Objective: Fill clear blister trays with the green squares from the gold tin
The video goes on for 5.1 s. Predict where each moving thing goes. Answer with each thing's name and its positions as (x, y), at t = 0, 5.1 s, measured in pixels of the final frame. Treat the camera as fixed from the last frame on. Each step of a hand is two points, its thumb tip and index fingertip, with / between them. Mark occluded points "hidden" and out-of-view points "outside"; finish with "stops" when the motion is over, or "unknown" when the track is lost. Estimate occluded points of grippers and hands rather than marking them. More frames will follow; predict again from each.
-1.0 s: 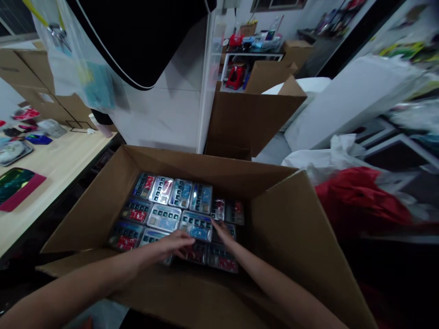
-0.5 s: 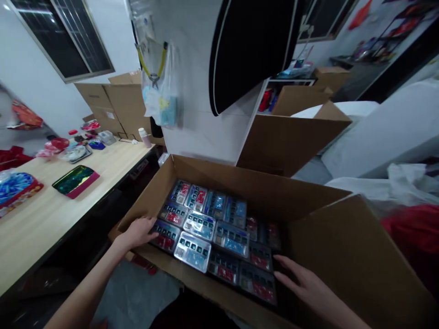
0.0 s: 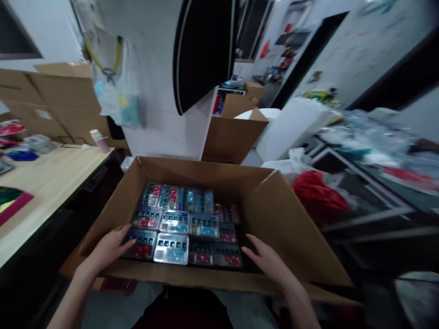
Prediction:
left hand: (134, 237)/(133, 227) (185, 274)/(185, 265)

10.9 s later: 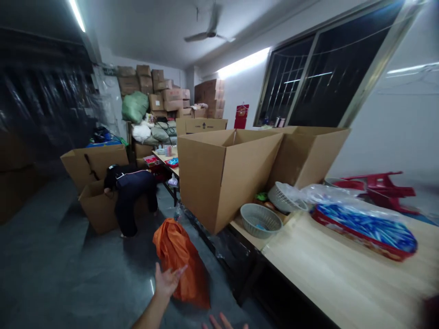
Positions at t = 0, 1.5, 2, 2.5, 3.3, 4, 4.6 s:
left hand: (170, 259)/(181, 264) (303, 296)/(308, 287) unknown

